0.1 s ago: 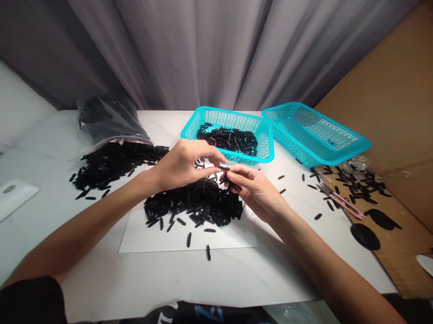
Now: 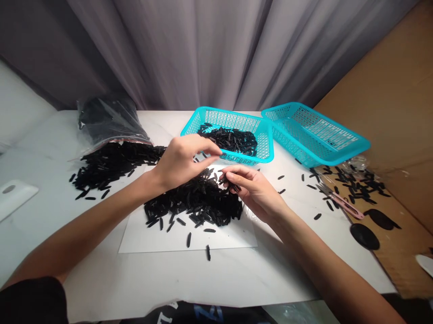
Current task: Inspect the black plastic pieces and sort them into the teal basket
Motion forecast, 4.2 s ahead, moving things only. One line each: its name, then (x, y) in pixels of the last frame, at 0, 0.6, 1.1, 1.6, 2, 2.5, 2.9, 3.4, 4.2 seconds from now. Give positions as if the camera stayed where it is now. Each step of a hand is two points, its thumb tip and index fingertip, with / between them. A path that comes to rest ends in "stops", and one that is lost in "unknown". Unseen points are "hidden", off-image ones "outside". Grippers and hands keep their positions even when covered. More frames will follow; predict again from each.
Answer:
teal basket with black pieces: (227, 137) (227, 137) (227, 137) (227, 137) (227, 137) (229, 146) stops
handful of black plastic pieces: (229, 182) (232, 177) (231, 180) (233, 181) (231, 183) (229, 185) (225, 192) (223, 189) (230, 186)
black plastic piece: hidden hidden (228, 169) (225, 169) (212, 128) hidden hidden hidden hidden
black plastic piece: hidden hidden hidden hidden hidden hidden hidden (219, 180) (221, 170)
left hand: (217, 153)/(219, 152) (225, 181)/(234, 167) (228, 170)/(226, 165) (226, 170)/(223, 168) (211, 139)/(211, 131) (212, 164)/(210, 161) (221, 193)/(219, 187) (214, 178)/(221, 179) (217, 171)/(224, 162)
right hand: (225, 174)/(223, 171) (229, 166)/(226, 165) (230, 166)/(225, 170) (228, 171)/(226, 176) (224, 171)/(220, 173) (225, 176)/(219, 172) (220, 183)/(217, 177) (221, 180)/(215, 178) (228, 173)/(224, 174)

